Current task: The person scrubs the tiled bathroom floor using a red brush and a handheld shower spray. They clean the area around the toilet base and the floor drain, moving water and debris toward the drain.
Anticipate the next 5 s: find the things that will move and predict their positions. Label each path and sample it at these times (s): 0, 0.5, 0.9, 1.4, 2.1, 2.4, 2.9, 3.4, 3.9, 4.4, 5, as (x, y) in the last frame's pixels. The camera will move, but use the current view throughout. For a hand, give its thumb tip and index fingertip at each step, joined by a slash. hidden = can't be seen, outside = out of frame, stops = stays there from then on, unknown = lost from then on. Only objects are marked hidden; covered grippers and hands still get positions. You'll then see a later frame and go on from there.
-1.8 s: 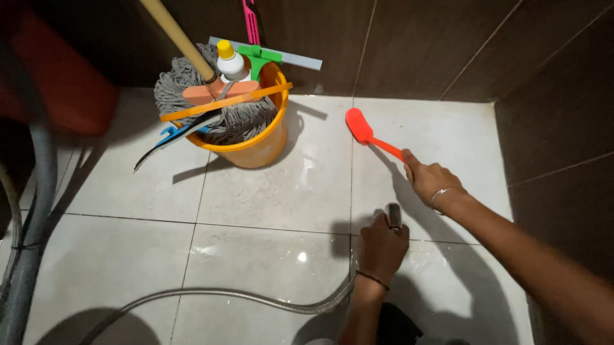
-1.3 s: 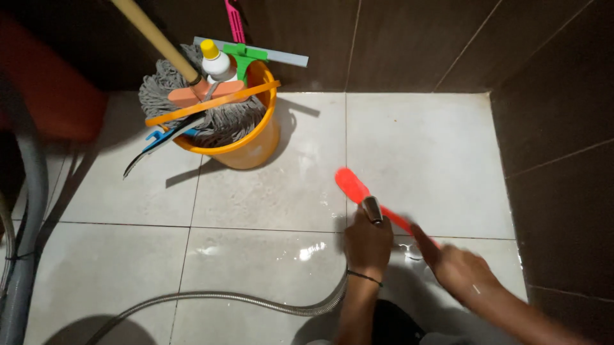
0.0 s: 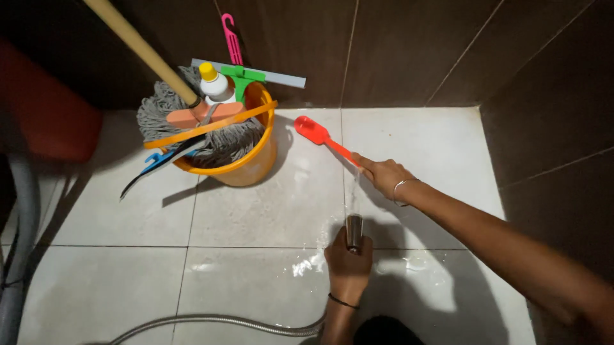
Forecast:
red long-handled scrub brush: (329, 142) (432, 137) (375, 144) (480, 135) (404, 149) (466, 136) (490, 211) (479, 141) (502, 240) (473, 167) (473, 203)
chrome handheld sprayer with hose: (354, 233) (381, 236) (389, 239) (401, 241) (405, 244) (402, 247) (403, 244) (401, 245) (415, 253) (390, 246) (404, 256)
left hand: (364, 239)/(360, 234) (390, 242)/(387, 247) (399, 246)/(393, 250) (407, 248)/(400, 253) (412, 253)/(408, 253) (411, 253)/(412, 252) (409, 254)/(405, 258) (407, 254)/(403, 257) (416, 265)/(416, 266) (395, 260)/(398, 256) (410, 269)/(408, 266)
right hand: (363, 167)/(356, 154) (469, 163)/(467, 154) (406, 175)/(402, 156) (496, 158)/(495, 153) (444, 177)/(446, 161) (491, 163)/(492, 157) (498, 275)/(503, 239) (488, 177)/(493, 160) (519, 306)/(530, 283) (490, 211)/(499, 195) (500, 261)/(499, 251)

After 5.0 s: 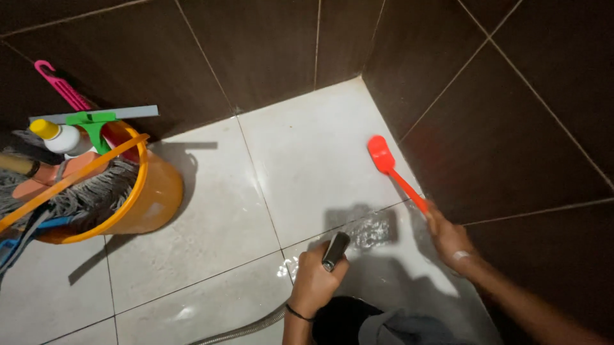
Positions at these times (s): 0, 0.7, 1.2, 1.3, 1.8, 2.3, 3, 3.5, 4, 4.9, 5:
red long-handled scrub brush: (394, 174) (407, 195) (317, 238) (269, 251) (364, 146) (288, 252) (234, 325) (192, 288) outside outside outside
chrome handheld sprayer with hose: (335, 250) (323, 247) (301, 240) (292, 240) (284, 251) (260, 270) outside outside outside outside outside
left hand: (342, 261)/(342, 259) (329, 259)/(331, 255) (311, 250)/(308, 259) (304, 247)/(301, 260) (294, 259)/(294, 270) (270, 278)/(272, 292) outside outside outside outside outside
right hand: (429, 220)/(428, 211) (450, 240)/(452, 228) (355, 261)/(360, 280) (339, 282)/(324, 259) (406, 166)/(409, 181) (332, 288)/(335, 268) outside/(291, 324) (250, 294)/(262, 281) outside (195, 338)/(218, 315) outside/(235, 332)

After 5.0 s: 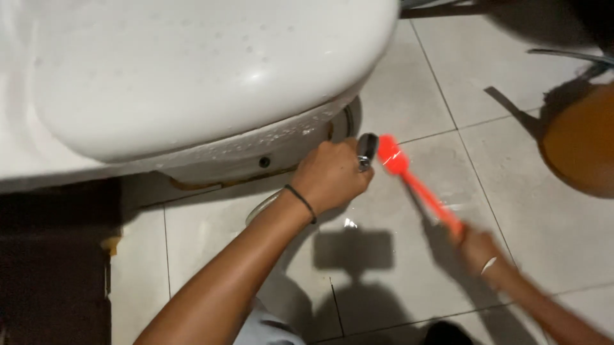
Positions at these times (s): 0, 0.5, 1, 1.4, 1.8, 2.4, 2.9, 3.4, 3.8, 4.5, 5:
red long-handled scrub brush: (408, 177) (376, 209) (375, 238) (405, 295) (449, 226) (600, 296) (573, 303) (498, 197) (588, 212) (538, 89) (577, 91)
chrome handheld sprayer with hose: (366, 151) (356, 161) (370, 160) (368, 171) (390, 185) (412, 300) (437, 273) (439, 213) (482, 212) (500, 186) (464, 165)
left hand: (362, 170)/(351, 168) (340, 177)/(337, 172) (350, 176)/(348, 171) (354, 182)/(345, 181) (376, 197)/(367, 197) (395, 311)/(396, 301) (424, 277)/(428, 266) (432, 225)/(426, 215) (475, 220)/(462, 216) (495, 182)/(484, 184) (462, 173)/(453, 168)
right hand: (455, 233)/(459, 237) (439, 258)/(434, 260) (441, 275)/(450, 273) outside (495, 293)/(496, 297) outside outside (532, 264)/(523, 267) outside (547, 130)/(549, 119) (581, 118)/(575, 125)

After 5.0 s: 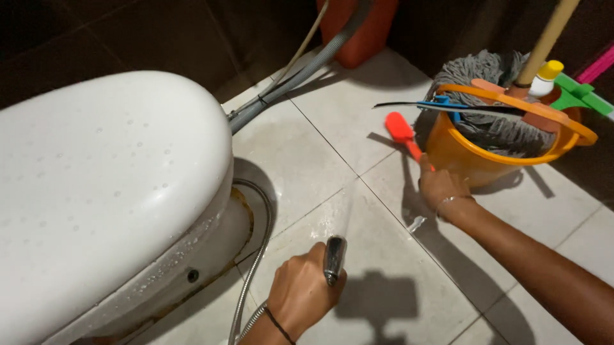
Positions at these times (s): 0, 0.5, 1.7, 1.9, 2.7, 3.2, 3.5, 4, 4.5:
red long-handled scrub brush: (413, 146) (352, 143) (369, 162) (318, 189) (290, 318) (405, 215) (335, 297) (345, 319) (425, 328)
chrome handheld sprayer with hose: (333, 260) (325, 247) (267, 266) (262, 267) (253, 274) (276, 276) (291, 280) (343, 238) (380, 218)
left hand: (333, 269)/(326, 265) (328, 255)/(322, 253) (268, 276)/(254, 280) (262, 285)/(247, 284) (248, 292)/(240, 295) (272, 296)/(263, 294) (295, 298)/(280, 295) (350, 249)/(345, 256) (392, 228)/(388, 237)
right hand: (424, 168)/(426, 169) (367, 158)/(370, 177) (388, 188)/(391, 184) (339, 218)/(350, 229) outside (432, 262)/(435, 247) outside outside outside

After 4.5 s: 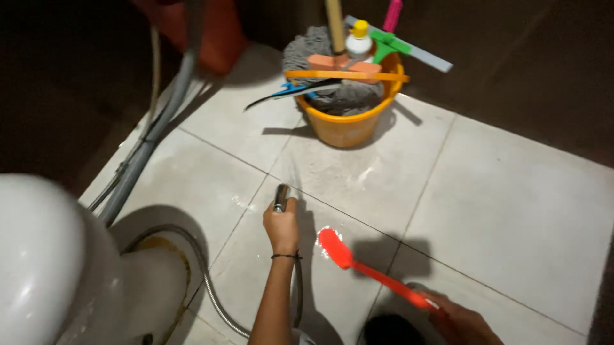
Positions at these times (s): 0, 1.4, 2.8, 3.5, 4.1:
red long-handled scrub brush: (359, 267) (522, 149) (563, 165) (594, 334) outside
chrome handheld sprayer with hose: (281, 198) (401, 193) (459, 219) (477, 240) (486, 250)
left hand: (293, 202)/(295, 210) (410, 204)/(409, 211) (466, 230)/(467, 233) (477, 252)/(478, 254) (488, 264)/(496, 263)
right hand: (436, 323)/(422, 296) (576, 178)/(561, 218) (602, 210)/(601, 205) outside outside

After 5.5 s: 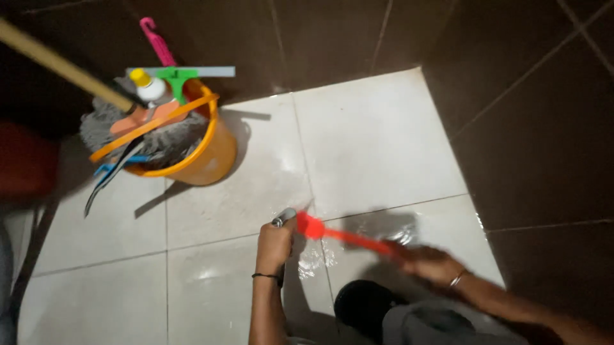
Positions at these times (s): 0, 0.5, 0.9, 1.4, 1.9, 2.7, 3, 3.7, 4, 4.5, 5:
red long-handled scrub brush: (332, 233) (316, 179) (308, 190) (283, 146) (355, 108) (384, 110) (274, 139) (314, 149) (269, 240) (341, 200) (196, 285)
chrome handheld sprayer with hose: (283, 218) (251, 224) (242, 226) (236, 237) (247, 228) (265, 211) (279, 218) (264, 240) (208, 270) (184, 295) (128, 318)
left hand: (297, 221)/(296, 234) (266, 223)/(266, 232) (260, 224)/(259, 228) (250, 238)/(254, 246) (256, 232)/(259, 245) (273, 218)/(269, 223) (288, 222)/(281, 228) (266, 247)/(265, 253) (216, 278)/(222, 289) (193, 302)/(203, 302) (141, 318)/(156, 324)
right hand: (396, 244)/(400, 273) (361, 208)/(368, 213) (372, 219)/(371, 212) (316, 170)/(329, 174) (388, 126)/(405, 140) (396, 132)/(408, 143) (293, 160)/(308, 165) (347, 179)/(362, 185) (321, 276)/(329, 269) (390, 227)/(402, 228) (256, 283)/(255, 277)

